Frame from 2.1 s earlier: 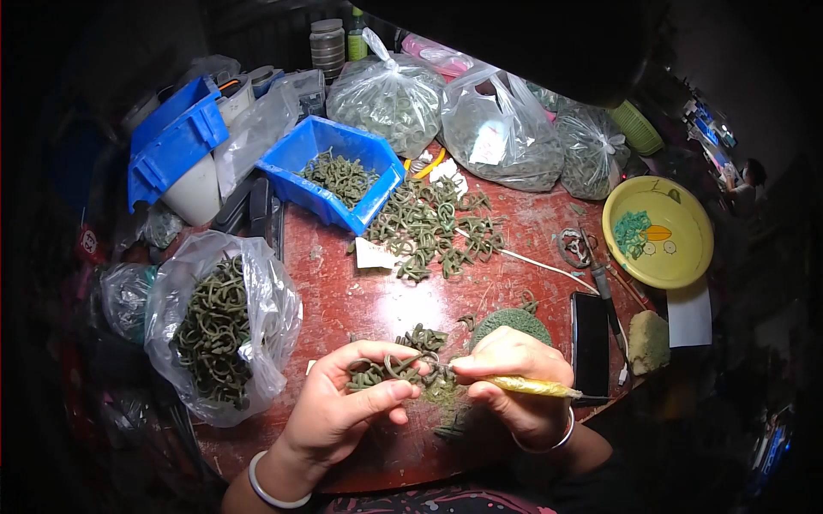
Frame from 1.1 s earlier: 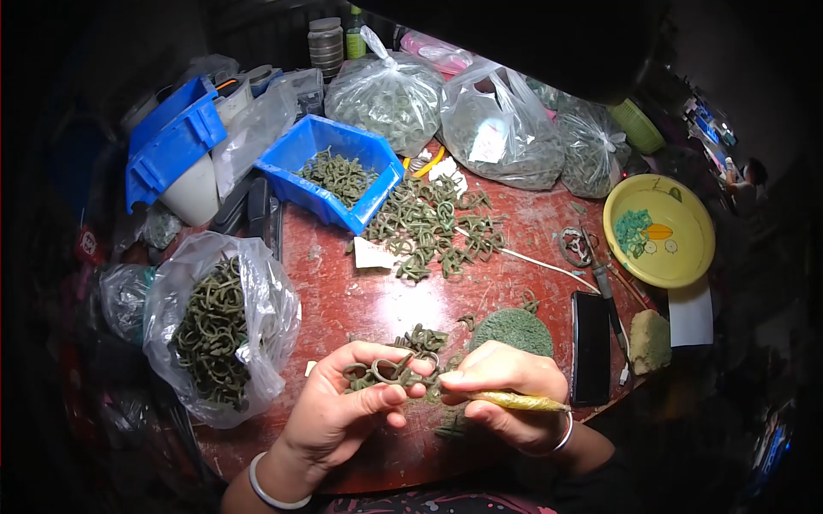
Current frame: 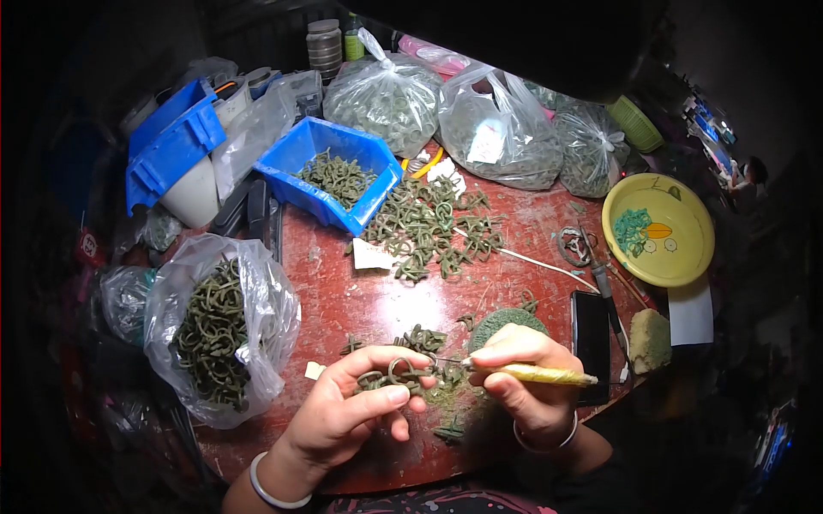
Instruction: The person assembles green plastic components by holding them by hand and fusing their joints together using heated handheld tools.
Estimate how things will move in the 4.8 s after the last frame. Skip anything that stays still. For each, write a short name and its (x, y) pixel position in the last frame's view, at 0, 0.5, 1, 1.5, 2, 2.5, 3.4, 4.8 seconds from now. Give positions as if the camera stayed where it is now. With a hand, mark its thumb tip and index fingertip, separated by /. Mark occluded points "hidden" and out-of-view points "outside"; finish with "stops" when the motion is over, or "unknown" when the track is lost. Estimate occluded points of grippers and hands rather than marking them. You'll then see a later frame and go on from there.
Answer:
yellow-wrapped hand tool: (534, 374) (527, 384) (515, 360) (512, 357) (519, 352) (525, 359) (522, 398) (531, 389)
bunch of green plastic rings: (390, 378) (401, 408) (399, 410) (403, 412) (403, 409) (401, 405) (386, 402) (387, 389)
left hand: (401, 391)/(416, 353) (401, 402)/(429, 391) (398, 404)/(425, 395) (393, 410)/(426, 404) (390, 407)/(427, 398) (392, 405)/(430, 378) (360, 382)/(416, 366) (414, 406)/(420, 368)
right hand: (479, 383)/(477, 354) (465, 402)/(462, 389) (475, 387)/(458, 379) (480, 393)/(459, 390) (494, 374)/(470, 369) (484, 381)/(468, 364) (450, 406)/(455, 377) (470, 391)/(466, 374)

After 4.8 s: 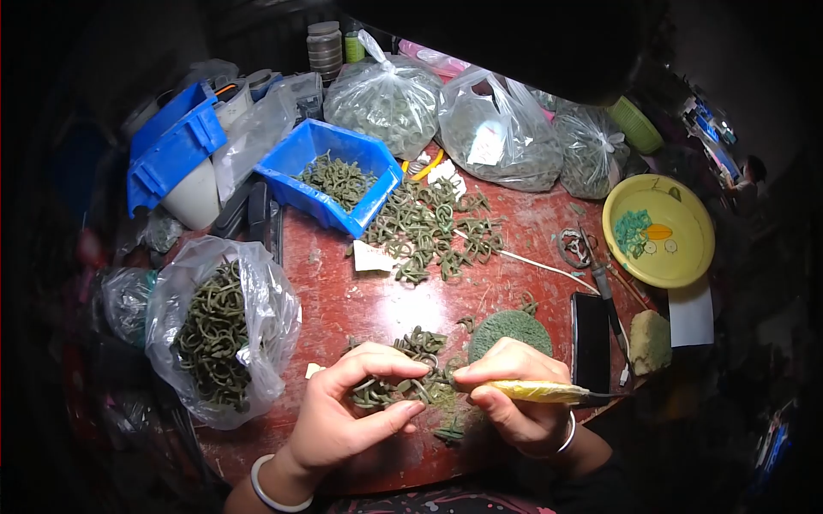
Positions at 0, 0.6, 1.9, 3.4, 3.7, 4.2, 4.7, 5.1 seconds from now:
yellow-wrapped hand tool: (530, 391) (531, 382) (516, 386) (524, 378) (527, 383) (520, 370) (511, 361) (517, 363)
bunch of green plastic rings: (387, 391) (385, 391) (395, 398) (389, 406) (395, 394) (402, 416) (402, 412) (394, 401)
left hand: (414, 407)/(419, 370) (415, 407)/(424, 371) (393, 399)/(425, 388) (418, 412)/(429, 390) (385, 392)/(420, 367) (393, 404)/(428, 396) (398, 410)/(432, 399) (405, 407)/(423, 385)

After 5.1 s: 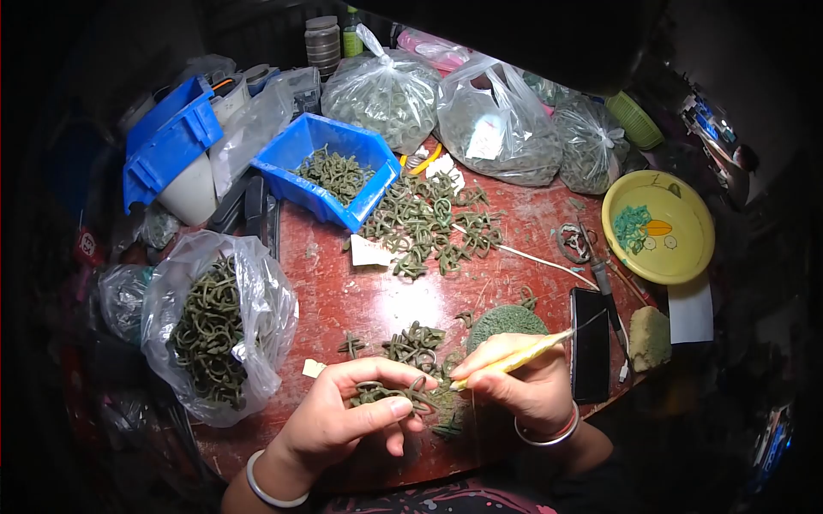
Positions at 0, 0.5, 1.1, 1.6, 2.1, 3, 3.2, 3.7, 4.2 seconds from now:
yellow-wrapped hand tool: (517, 359) (511, 350) (524, 364) (532, 340) (510, 368) (549, 353) (521, 394) (537, 373) (502, 412)
left hand: (404, 403)/(421, 382) (400, 412)/(424, 387) (418, 408)/(415, 369) (425, 410)/(419, 372) (420, 406)/(428, 360) (426, 412)/(426, 374) (421, 408)/(415, 370) (421, 401)/(417, 368) (426, 423)/(441, 398)
right hand: (469, 383)/(462, 371) (481, 357)/(464, 362) (473, 386)/(461, 374) (491, 350)/(474, 350) (454, 367)/(452, 375) (492, 392)/(487, 381) (450, 399)/(458, 374) (475, 381)/(476, 360) (439, 430)/(438, 404)

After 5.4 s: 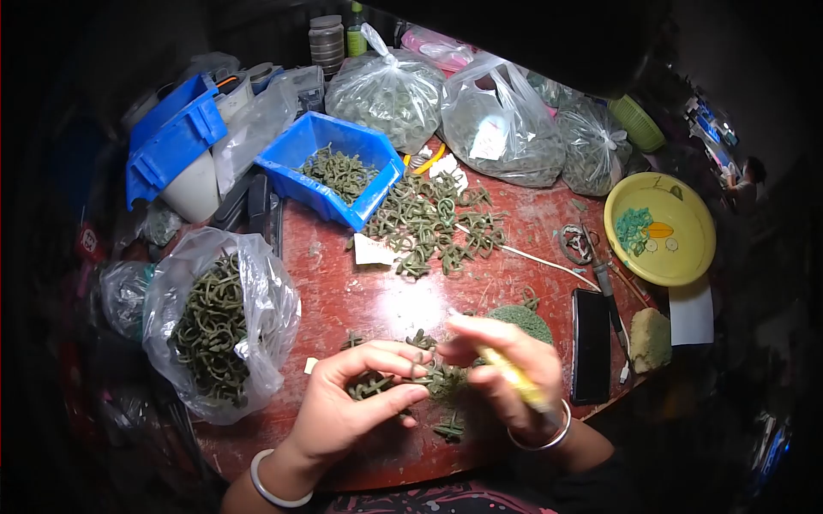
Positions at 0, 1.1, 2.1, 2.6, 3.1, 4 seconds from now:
yellow-wrapped hand tool: (512, 374) (526, 383) hidden hidden (551, 371) (519, 393)
left hand: (418, 396)/(418, 374) (405, 391)/(419, 345) (521, 379)/(536, 352) (630, 468)/(637, 465) (357, 368)/(389, 356) (373, 355)/(415, 356)
right hand: (474, 372)/(457, 324) (464, 396)/(468, 365) (460, 422)/(458, 402) unknown

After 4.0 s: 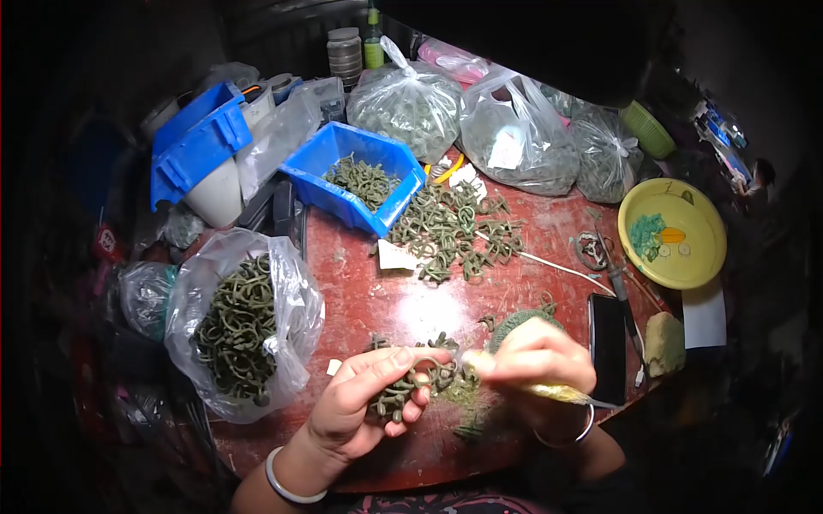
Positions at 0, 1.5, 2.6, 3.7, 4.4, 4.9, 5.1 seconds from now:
yellow-wrapped hand tool: (540, 388) (550, 377) (543, 375) (530, 391) (512, 410) (538, 379) (536, 390)
bunch of green plastic rings: (397, 392) (416, 392) (410, 391) (407, 382) (406, 382) (415, 398) (413, 399)
left hand: (399, 353)/(439, 356) (416, 359)/(445, 357) (440, 398)/(444, 369) (417, 381)/(418, 346) (407, 375)/(413, 343) (412, 372)/(447, 358) (413, 373)/(448, 355)
right hand: (476, 388)/(482, 370) (496, 391)/(497, 368) (495, 384)/(488, 375) (482, 400)/(484, 367) (462, 419)/(462, 387) (481, 377)/(490, 346) (480, 391)/(486, 360)

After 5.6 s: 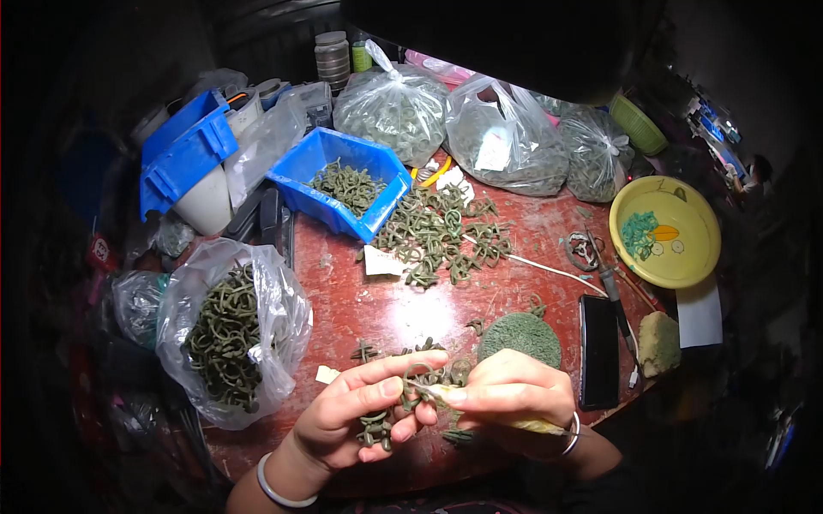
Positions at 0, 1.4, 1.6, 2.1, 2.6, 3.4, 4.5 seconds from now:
yellow-wrapped hand tool: (502, 412) (541, 339) (502, 397) (531, 364) (543, 336) (536, 364) (504, 403)
bunch of green plastic rings: (390, 411) (401, 407) (412, 428) (400, 410) (395, 405) (393, 399) (402, 397)
left hand: (386, 383)/(431, 352) (396, 382)/(426, 373) (430, 416)/(444, 393) (402, 392)/(432, 380) (418, 409)/(433, 380) (419, 409)/(432, 374) (419, 409)/(430, 364)
right hand: (458, 424)/(452, 397) (508, 346)/(487, 341) (449, 407)/(447, 389) (484, 367)/(477, 342) (524, 343)/(505, 339) (477, 385)/(479, 362) (454, 397)/(457, 383)

